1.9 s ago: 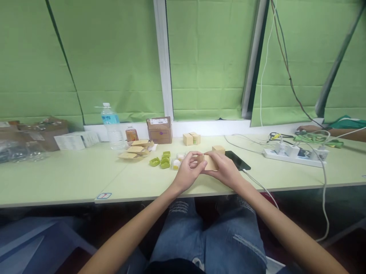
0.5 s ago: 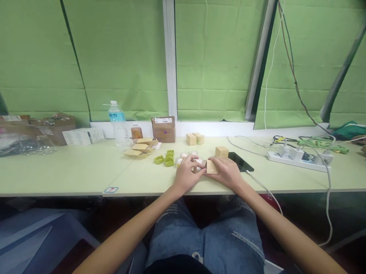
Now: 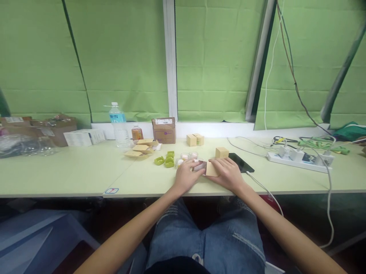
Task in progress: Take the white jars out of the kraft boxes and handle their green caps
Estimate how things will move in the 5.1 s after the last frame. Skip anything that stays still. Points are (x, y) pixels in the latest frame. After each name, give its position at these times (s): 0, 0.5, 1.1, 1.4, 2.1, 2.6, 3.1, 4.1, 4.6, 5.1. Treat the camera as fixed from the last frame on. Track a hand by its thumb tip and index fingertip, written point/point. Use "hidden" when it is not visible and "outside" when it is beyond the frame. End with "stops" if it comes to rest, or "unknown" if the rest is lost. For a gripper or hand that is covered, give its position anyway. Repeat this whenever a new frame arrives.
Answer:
small kraft box: (212, 168) (216, 165) (220, 161) (221, 161) (217, 165) (220, 162) (217, 164) stops
green plastic cap: hidden (197, 159) (189, 165) (190, 167) (196, 171) (187, 166) (189, 165) hidden hidden hidden
small white jar: hidden hidden hidden hidden hidden hidden (193, 161) (206, 162) (203, 164) (202, 162)
left hand: (204, 170)/(206, 164) (192, 156)/(191, 159) (186, 161)/(186, 162) (188, 162)/(188, 164) (201, 178)/(205, 164) (194, 170)/(193, 171) (197, 152)/(196, 157) (205, 161)/(210, 159) (201, 162)/(208, 162) (201, 159)/(203, 158)
right hand: (206, 172)/(208, 162) (208, 168)/(212, 159) (224, 163)/(214, 155) (223, 163)/(215, 153) (215, 171)/(207, 161) (216, 168)/(215, 157) (206, 168)/(204, 156) (204, 167)/(200, 158) (202, 167)/(197, 161) (202, 166)/(197, 160)

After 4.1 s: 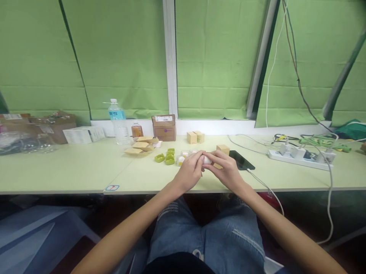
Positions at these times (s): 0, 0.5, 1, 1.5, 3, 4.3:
green plastic cap: hidden hidden hidden (175, 149) (206, 158) (201, 159)
small white jar: (206, 159) (203, 161) (202, 159) (194, 151) hidden hidden
left hand: (206, 158)/(210, 156) (201, 159)/(208, 159) (201, 157)/(203, 155) (186, 146)/(181, 147) (204, 157)/(199, 157) (201, 160)/(200, 163)
right hand: (204, 164)/(200, 155) (203, 164)/(197, 159) (202, 163)/(197, 157) (194, 154)/(191, 148) (199, 166)/(204, 154) (205, 159)/(202, 167)

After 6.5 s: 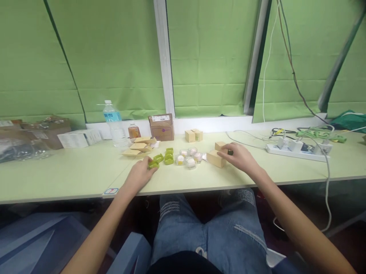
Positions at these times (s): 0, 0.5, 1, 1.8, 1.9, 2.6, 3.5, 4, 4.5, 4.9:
small kraft box: (217, 159) (219, 147) (217, 148) (218, 149) (218, 148) (215, 148) (139, 145) (149, 141) stops
small kraft box: (220, 146) (220, 146) (220, 146) (220, 146) (220, 146) (220, 146) (220, 146) (218, 147) (218, 156) (212, 158)
green plastic cap: (153, 164) (156, 162) (160, 160) stops
left hand: (158, 167)/(154, 162) (183, 153)/(181, 150) (213, 150)/(211, 140) (213, 151)/(210, 156) (212, 149)/(208, 158) (208, 145)/(200, 132) (140, 148)/(138, 143) (139, 146)/(139, 143) (208, 150)/(206, 144) (217, 162)/(215, 153)
right hand: (219, 153)/(220, 151) (222, 150)/(226, 131) (216, 155)/(209, 132) (218, 156)/(210, 136) (218, 155)/(210, 136) (223, 149)/(210, 136) (227, 144)/(225, 139) (215, 150)/(222, 138) (219, 161)/(215, 137) (215, 166)/(207, 138)

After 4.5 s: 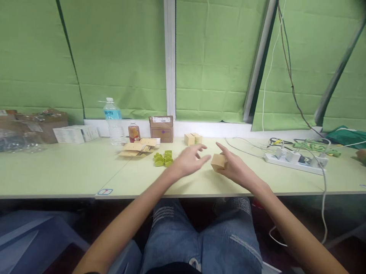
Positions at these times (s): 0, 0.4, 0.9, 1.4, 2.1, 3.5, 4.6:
small kraft box: (218, 162) (212, 164) (207, 172) (212, 174) (212, 174) (213, 172) (222, 164)
left hand: (208, 156)/(206, 149) (216, 168)/(214, 159) (202, 170)/(205, 169) (208, 179)/(209, 171) (209, 180)/(208, 173) (208, 174)/(210, 174) (191, 158)/(193, 160)
right hand: (218, 168)/(216, 143) (215, 172)/(208, 144) (213, 177)/(203, 149) (212, 181)/(201, 155) (214, 182)/(199, 162) (219, 174)/(212, 165) (225, 165)/(220, 157)

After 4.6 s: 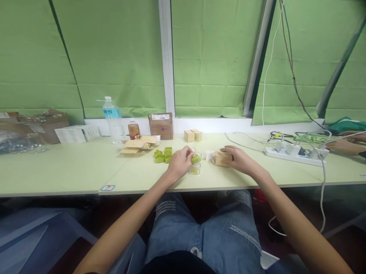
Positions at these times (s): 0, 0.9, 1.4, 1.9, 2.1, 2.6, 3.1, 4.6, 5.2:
green plastic cap: (196, 159) hidden hidden hidden hidden (189, 143) (192, 148) (204, 153) (208, 150)
small white jar: hidden (208, 156) (205, 155) (205, 153) (206, 152) (203, 153) (197, 159) hidden hidden
left hand: (191, 154)/(192, 156) (206, 151)/(206, 148) (206, 153)/(209, 151) (206, 151)/(208, 150) (206, 150)/(206, 147) (197, 145)/(193, 142) (197, 148)/(190, 141) (204, 147)/(202, 155) (206, 144)/(206, 152)
right hand: (224, 159)/(220, 152) (208, 160)/(199, 149) (205, 160)/(199, 152) (207, 157)/(199, 151) (207, 156)/(199, 147) (202, 158)/(199, 150) (197, 163)/(196, 149) (203, 159)/(200, 143) (205, 159)/(204, 141)

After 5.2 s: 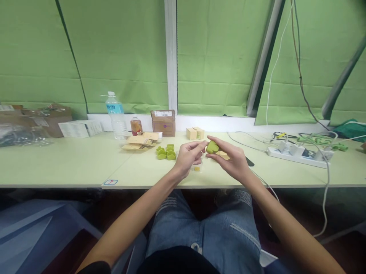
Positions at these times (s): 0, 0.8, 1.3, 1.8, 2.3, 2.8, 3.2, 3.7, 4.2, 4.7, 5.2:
small kraft box: (223, 156) (223, 156) (223, 156) (223, 156) (224, 156) (226, 147) (225, 142) (226, 142) (226, 150) stops
green plastic cap: (212, 148) (214, 147) (210, 147) (197, 152) (159, 162) (160, 162) stops
left hand: (210, 141)/(210, 149) (215, 143)/(216, 141) (204, 141)/(213, 141) (192, 146)/(201, 150) (157, 155)/(157, 153) (186, 140)/(185, 137) (228, 156)/(221, 134) (228, 148)/(222, 139) (225, 151)/(219, 136) (220, 155)/(220, 139) (211, 153)/(220, 147)
right hand: (209, 156)/(207, 138) (217, 149)/(213, 151) (221, 144)/(216, 144) (228, 139)/(224, 141) (226, 149)/(225, 145) (223, 149)/(225, 142) (222, 138)/(217, 142) (219, 152)/(219, 134) (219, 159)/(213, 139) (218, 160)/(209, 144) (218, 161)/(212, 143)

